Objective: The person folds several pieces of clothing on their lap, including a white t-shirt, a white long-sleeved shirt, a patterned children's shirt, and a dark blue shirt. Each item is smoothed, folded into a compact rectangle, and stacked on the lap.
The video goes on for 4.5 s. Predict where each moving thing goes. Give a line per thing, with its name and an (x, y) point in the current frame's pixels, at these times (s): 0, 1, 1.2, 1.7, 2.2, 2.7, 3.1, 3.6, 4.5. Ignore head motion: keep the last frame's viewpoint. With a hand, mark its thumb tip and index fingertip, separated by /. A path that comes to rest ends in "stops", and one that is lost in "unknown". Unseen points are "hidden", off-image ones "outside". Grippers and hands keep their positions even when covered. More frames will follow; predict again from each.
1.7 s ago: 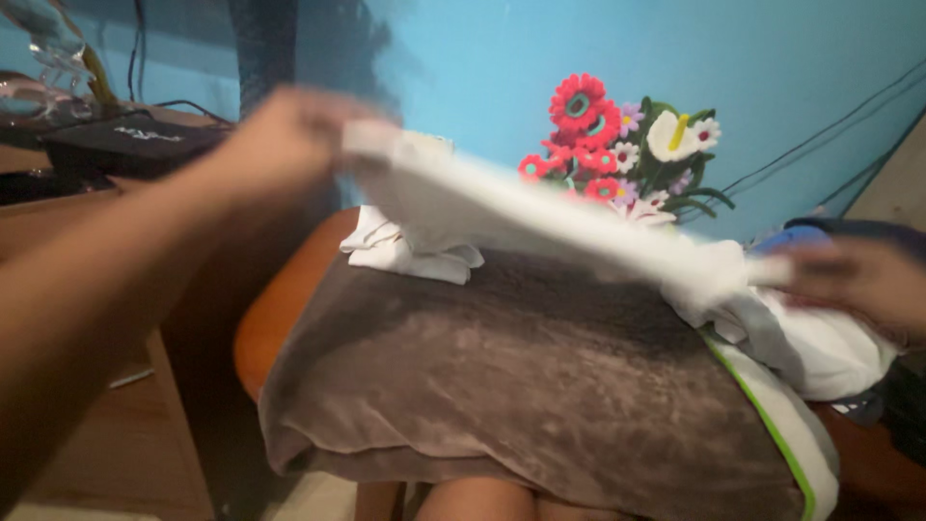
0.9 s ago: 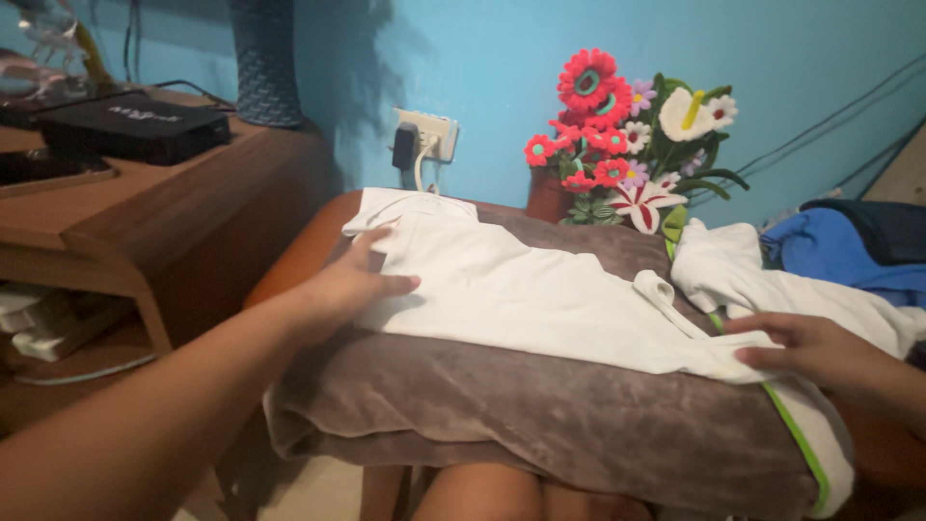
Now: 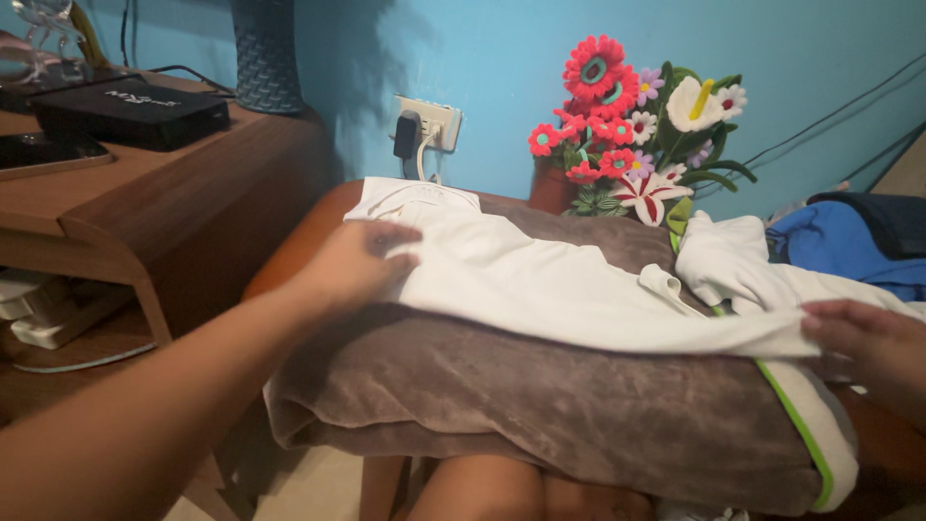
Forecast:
white tank top: (557, 292) (562, 323) (562, 321) (552, 320) (542, 320) (545, 317) (544, 315) (548, 318) (564, 331)
left hand: (413, 263)/(419, 240) (405, 291)/(406, 264) (414, 277)/(409, 220) (415, 299)/(412, 257) (427, 283)/(422, 274) (424, 252)/(430, 216) (412, 222)/(406, 220) (411, 239)/(386, 236) (363, 295)/(387, 295)
right hand: (810, 328)/(801, 331) (790, 353)/(779, 352) (765, 367)/(767, 364) (775, 343)/(767, 328) (631, 334)/(636, 326) (658, 307)/(679, 264) (702, 313)/(720, 296) (716, 312)/(716, 302) (769, 343)/(752, 332)

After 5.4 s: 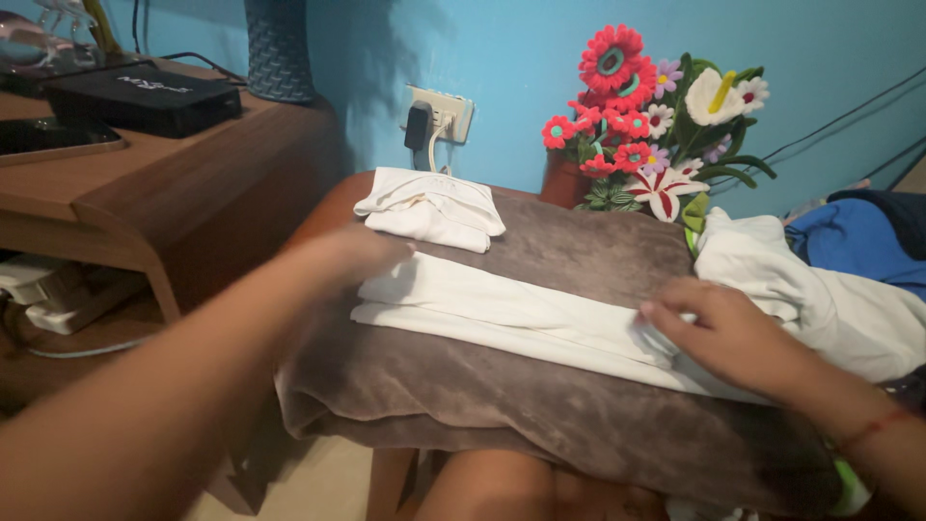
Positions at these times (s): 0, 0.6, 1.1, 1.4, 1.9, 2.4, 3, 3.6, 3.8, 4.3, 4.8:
white tank top: (557, 321) (566, 325) (570, 329) (605, 338) (633, 336) (652, 333) (635, 308) (625, 329) (628, 332) (632, 341) (603, 348)
left hand: (415, 252)/(394, 264) (413, 262)/(373, 274) (489, 238)/(487, 204) (639, 264)/(615, 198) (602, 339)/(589, 308) (568, 275)/(565, 286) (582, 257)/(575, 249) (591, 310)/(552, 287) (595, 315)/(573, 281) (581, 313)/(575, 307) (562, 318)/(572, 304)
right hand: (650, 315)/(651, 323) (687, 359)/(692, 322) (667, 251)/(630, 275) (649, 246)/(611, 258) (662, 332)/(664, 316) (574, 395)/(581, 289) (676, 308)/(631, 290) (658, 318)/(615, 309) (664, 325)/(615, 323) (658, 268)/(658, 283) (611, 322)/(606, 296)

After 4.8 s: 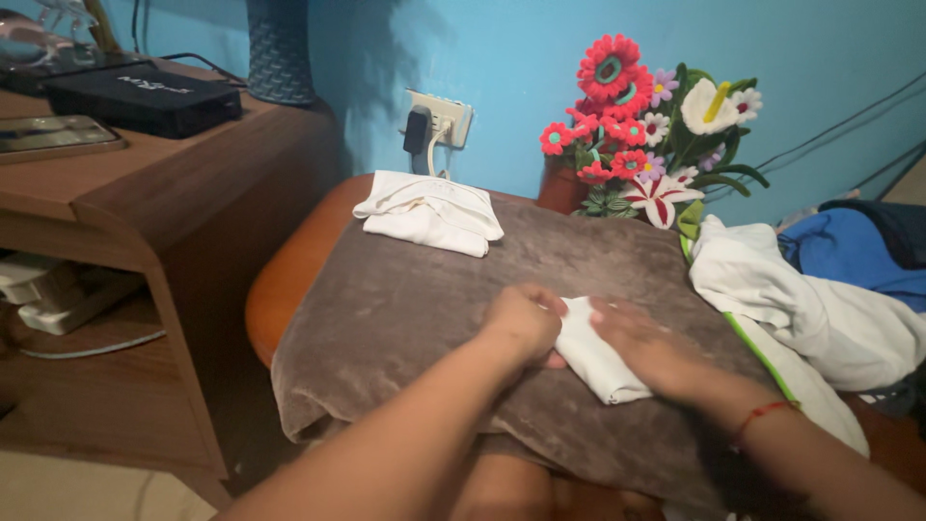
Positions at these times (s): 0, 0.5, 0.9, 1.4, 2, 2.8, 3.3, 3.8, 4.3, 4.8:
white tank top: (593, 352) (596, 316) (593, 272) (560, 332) (556, 322) (551, 329) (544, 330) (485, 188) (434, 203) (433, 200)
left hand: (554, 321)/(564, 308) (584, 310)/(563, 254) (527, 264)/(541, 270) (502, 304)/(489, 265) (543, 323)/(517, 282) (526, 339)/(475, 276) (504, 337)/(507, 284) (436, 182)/(437, 148) (408, 232)/(399, 200) (536, 219)/(536, 188)
right hand: (601, 326)/(597, 301) (573, 347)/(584, 317) (634, 244)/(601, 253) (618, 326)/(641, 294) (563, 363)/(542, 337) (576, 355)/(588, 319) (577, 347)/(587, 328) (534, 195)/(526, 173) (462, 246)/(475, 210) (532, 263)/(525, 233)

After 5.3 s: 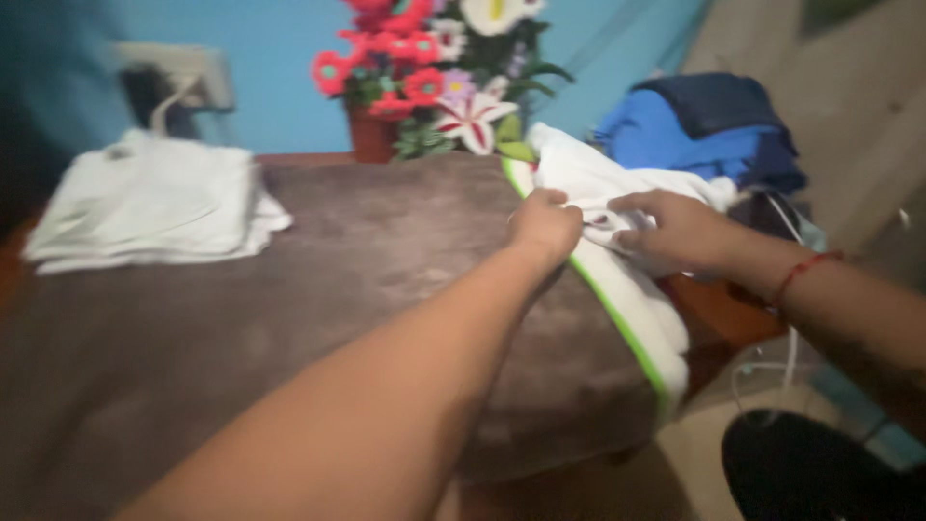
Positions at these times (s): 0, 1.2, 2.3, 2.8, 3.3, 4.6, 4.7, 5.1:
white and blue cartoon children's shirt: (615, 188) (552, 226) (374, 243) (365, 262) (397, 230) (400, 16) outside (354, 236)
left hand: (574, 209)/(561, 195) (564, 128)/(507, 79) (219, 118)/(179, 82) (293, 25)/outside (155, 68)/(175, 38) (84, 228)/(109, 226) (94, 238)/(118, 235) (74, 313)/(96, 306)
right hand: (616, 240)/(611, 207) (548, 11)/(542, 20) (505, 146)/(500, 140) (340, 5)/(308, 115) (483, 119)/(458, 137) (612, 123)/(595, 108) (602, 183)/(583, 173) (600, 255)/(582, 252)

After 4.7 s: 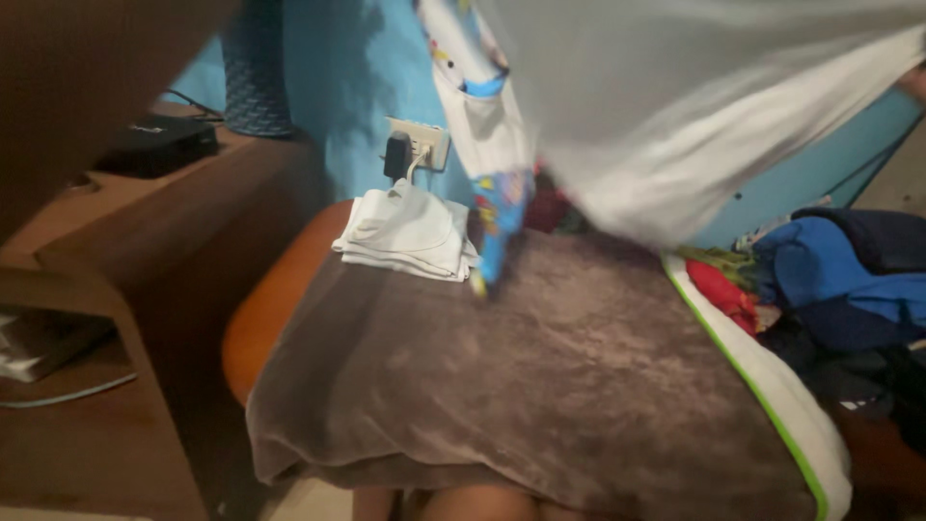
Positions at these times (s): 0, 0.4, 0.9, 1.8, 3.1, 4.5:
white and blue cartoon children's shirt: (666, 109) (558, 286) (557, 231) (540, 305) (539, 321) (523, 325)
left hand: (394, 249)/(398, 250) (365, 293)/(368, 293) (362, 166)/(369, 141) (339, 309)/(355, 286) (492, 430)/(518, 410) (443, 355)/(455, 336)
right hand: (766, 296)/(743, 284) (754, 363)/(731, 357) (761, 242)/(741, 236) (783, 350)/(774, 325) (524, 356)/(518, 338) (629, 329)/(625, 307)

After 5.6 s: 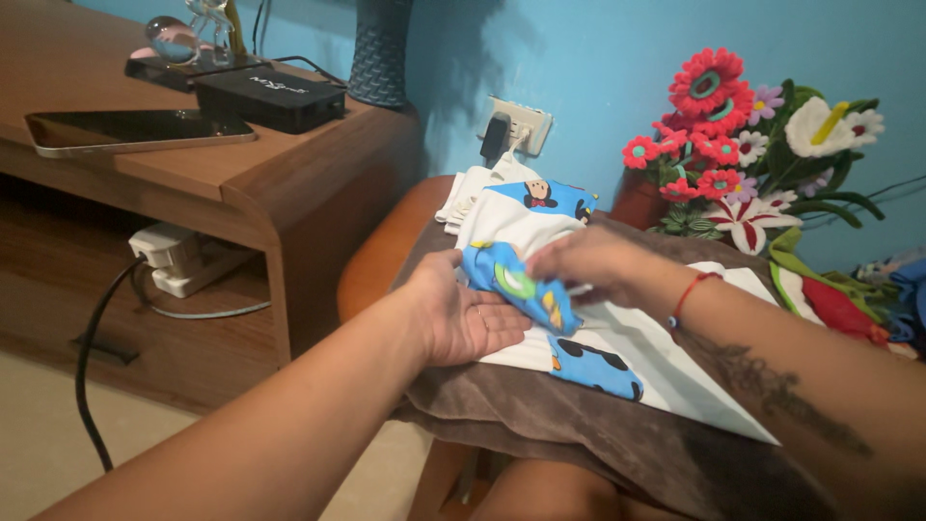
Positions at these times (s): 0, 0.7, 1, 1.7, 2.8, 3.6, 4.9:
white and blue cartoon children's shirt: (608, 321) (642, 308) (646, 313) (643, 318) (633, 321) (642, 318) (633, 332)
left hand: (458, 247)/(514, 305) (486, 280)/(499, 286) (484, 302)/(499, 295) (448, 304)/(486, 292) (513, 328)/(487, 296) (513, 331)/(483, 299) (520, 191)/(504, 181)
right hand: (531, 267)/(531, 267) (576, 337)/(551, 313) (578, 339)/(559, 303) (544, 329)/(542, 297) (549, 348)/(538, 309) (854, 439)/(838, 398) (767, 291)/(770, 291)

